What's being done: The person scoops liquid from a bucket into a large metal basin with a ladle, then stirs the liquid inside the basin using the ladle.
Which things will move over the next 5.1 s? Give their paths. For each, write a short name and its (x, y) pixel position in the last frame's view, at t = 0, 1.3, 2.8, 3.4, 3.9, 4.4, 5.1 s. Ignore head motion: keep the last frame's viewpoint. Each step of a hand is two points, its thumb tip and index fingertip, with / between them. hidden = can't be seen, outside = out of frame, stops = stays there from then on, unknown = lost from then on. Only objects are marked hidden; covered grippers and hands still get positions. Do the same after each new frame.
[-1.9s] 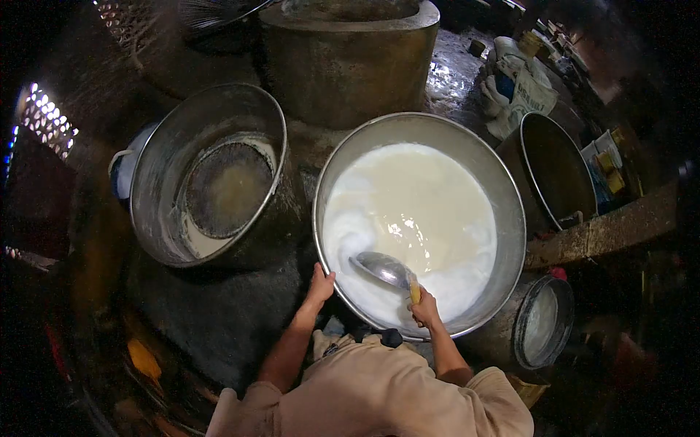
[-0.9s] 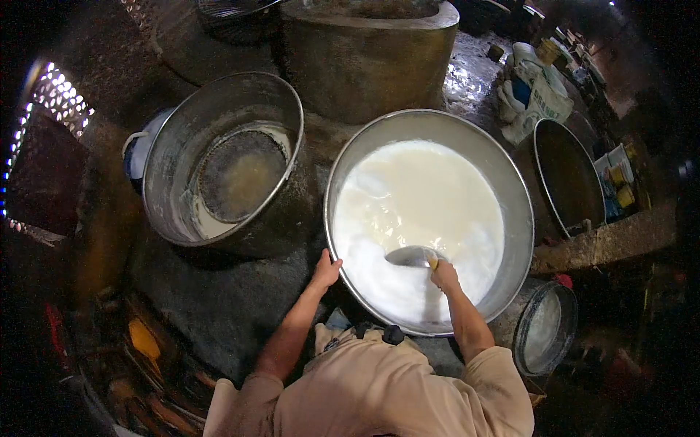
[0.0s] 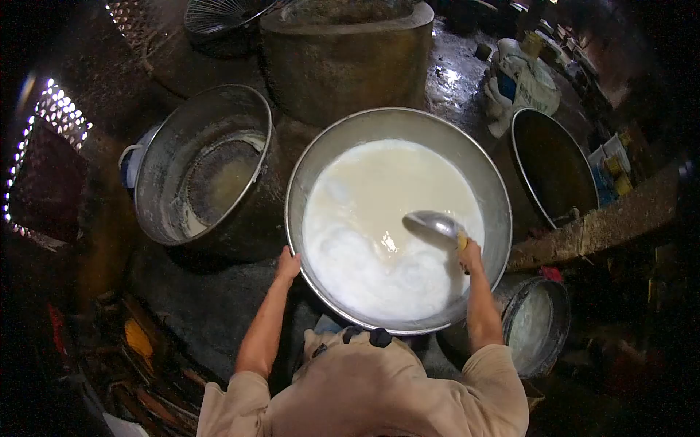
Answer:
metal ladle with wooden handle: (439, 225) (346, 206) (406, 246) (342, 275) (375, 333) (447, 402) (560, 340)
left hand: (299, 254)/(291, 245) (300, 256)/(290, 248) (296, 255)/(288, 250) (301, 254)/(292, 248) (303, 255)/(294, 248) (300, 256)/(292, 249) (303, 268)/(295, 260)
right hand: (461, 249)/(463, 241) (374, 219)/(375, 214) (431, 270)/(432, 261) (362, 309)/(371, 301) (416, 380)/(425, 356) outside (536, 377)/(539, 380)

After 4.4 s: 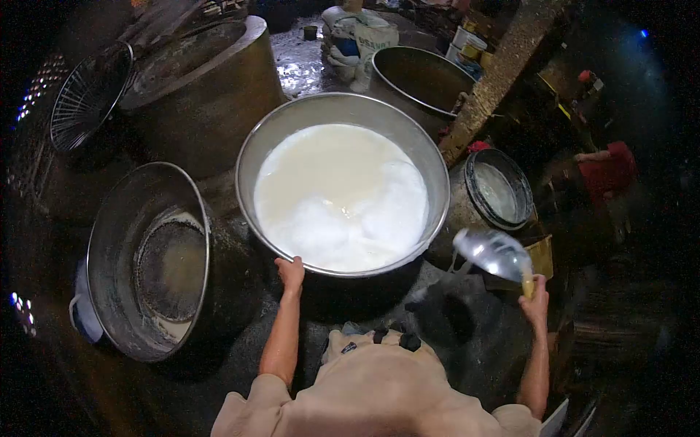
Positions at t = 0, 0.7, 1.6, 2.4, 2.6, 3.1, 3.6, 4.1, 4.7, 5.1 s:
metal ladle with wooden handle: (497, 256) (523, 176) (479, 194) (505, 174) (490, 166) (371, 180) (348, 199) (449, 125) (491, 190) (481, 188)
left hand: (296, 257)/(284, 260) (304, 268)/(292, 269) (365, 274)/(352, 285) (373, 271)/(371, 276) (374, 269)/(373, 274) (346, 272)/(338, 283) (348, 274)/(335, 286) (349, 271)/(340, 283) (394, 259)/(391, 268) (394, 258)/(393, 266)
right hand: (527, 295)/(536, 276) (532, 211)/(535, 212) (478, 218)/(478, 220) (525, 203)/(527, 203) (518, 196)/(519, 195) (403, 217)/(403, 216) (381, 224)/(382, 223) (475, 152)/(481, 150) (492, 216)/(493, 218) (482, 213)/(484, 214)

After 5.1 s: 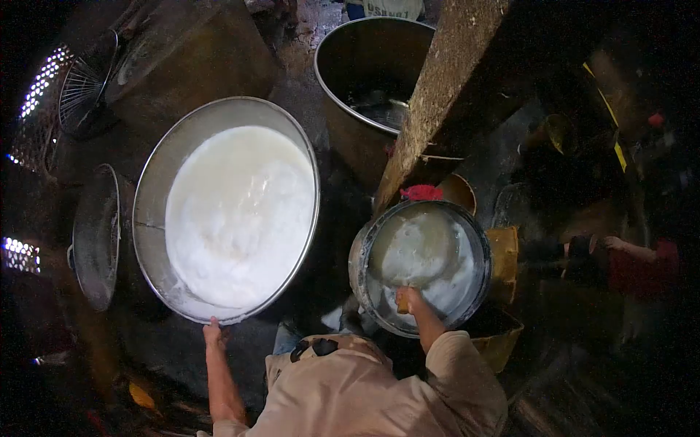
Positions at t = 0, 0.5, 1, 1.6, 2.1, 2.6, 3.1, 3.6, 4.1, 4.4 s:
metal ladle with wooden handle: (416, 251) (427, 259) (364, 244) (205, 234) (235, 221) (378, 188) (445, 251) (412, 252) (428, 262) (403, 266)
left hand: (212, 316)/(217, 320) (213, 315)/(216, 319) (204, 319)/(208, 321) (183, 310)/(185, 313) (183, 309)/(184, 313) (187, 313)/(188, 315) (209, 315)/(213, 318) stops
right hand: (398, 288)/(400, 291) (428, 311)/(429, 314) (383, 315)/(387, 311) (221, 278)/(223, 278) (254, 256)/(256, 255) (397, 246)/(413, 245) (443, 291)/(450, 290) (396, 291)/(397, 293) (435, 316)/(436, 320) (420, 330)/(425, 329)

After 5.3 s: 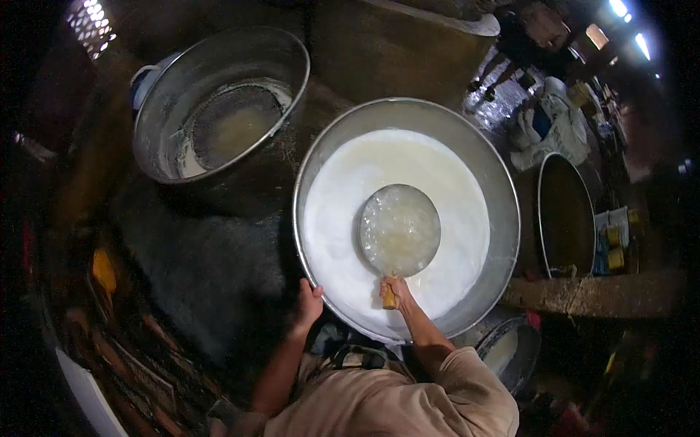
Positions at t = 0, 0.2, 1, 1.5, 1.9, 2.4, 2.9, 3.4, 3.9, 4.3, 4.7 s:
metal ladle with wooden handle: (400, 233) (401, 234) (467, 241) (430, 183) (352, 166) (370, 230) (428, 289) (472, 240) (404, 250) (352, 241) (360, 161)
left hand: (319, 286)/(309, 283) (320, 288)/(308, 285) (318, 284)/(307, 280) (316, 286)/(308, 285) (226, 268)/(228, 268) (243, 263)/(244, 261) (299, 235)/(295, 228) (299, 236)/(293, 229) (301, 237)/(299, 233) (301, 228)/(297, 217) (301, 225)/(292, 213)
right hand: (383, 280)/(384, 280) (385, 276)/(387, 275) (471, 276)/(473, 278) (459, 227)/(471, 212) (375, 190)/(383, 183) (393, 254)/(397, 249) (457, 313)/(459, 306) (484, 272)/(490, 266) (419, 281)/(425, 276) (376, 287)/(384, 272) (384, 200)/(393, 192)

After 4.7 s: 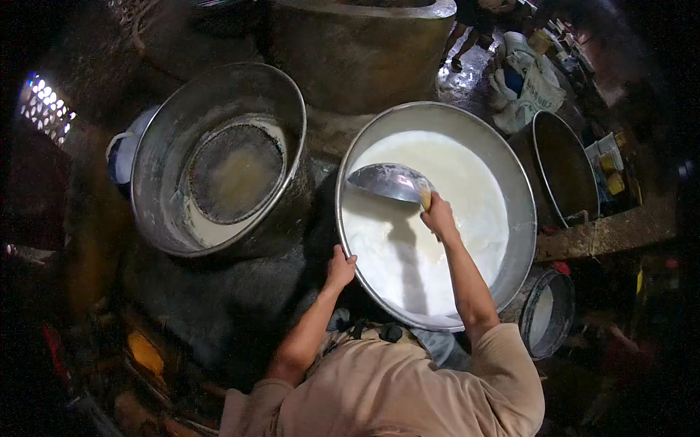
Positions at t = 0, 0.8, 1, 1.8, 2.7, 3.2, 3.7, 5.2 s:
metal ladle with wooden handle: (392, 182) (445, 264) (466, 278) (457, 239) (397, 199) (403, 225) (452, 276) (401, 253)
right hand: (425, 213)/(429, 202) (465, 277)/(468, 272) (492, 291)/(494, 283) (479, 263)/(481, 258) (438, 232)/(438, 216) (434, 238)/(434, 234) (478, 288)/(479, 282) (431, 289)/(433, 276)

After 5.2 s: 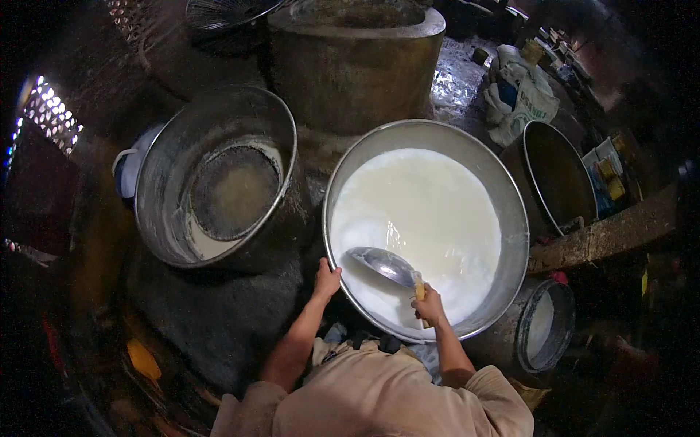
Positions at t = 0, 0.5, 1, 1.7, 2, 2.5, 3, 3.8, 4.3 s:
metal ladle with wooden handle: (386, 267) (383, 210) (421, 272) (490, 236) (455, 249) (401, 271) (385, 206) (434, 280) (485, 256)
right hand: (416, 302)/(419, 289) (414, 227)/(414, 219) (446, 286)/(447, 283) (510, 267)/(513, 257) (475, 274)/(478, 268) (424, 299)/(427, 292) (424, 235)/(424, 221) (454, 292)/(458, 288) (516, 282)/(518, 271)

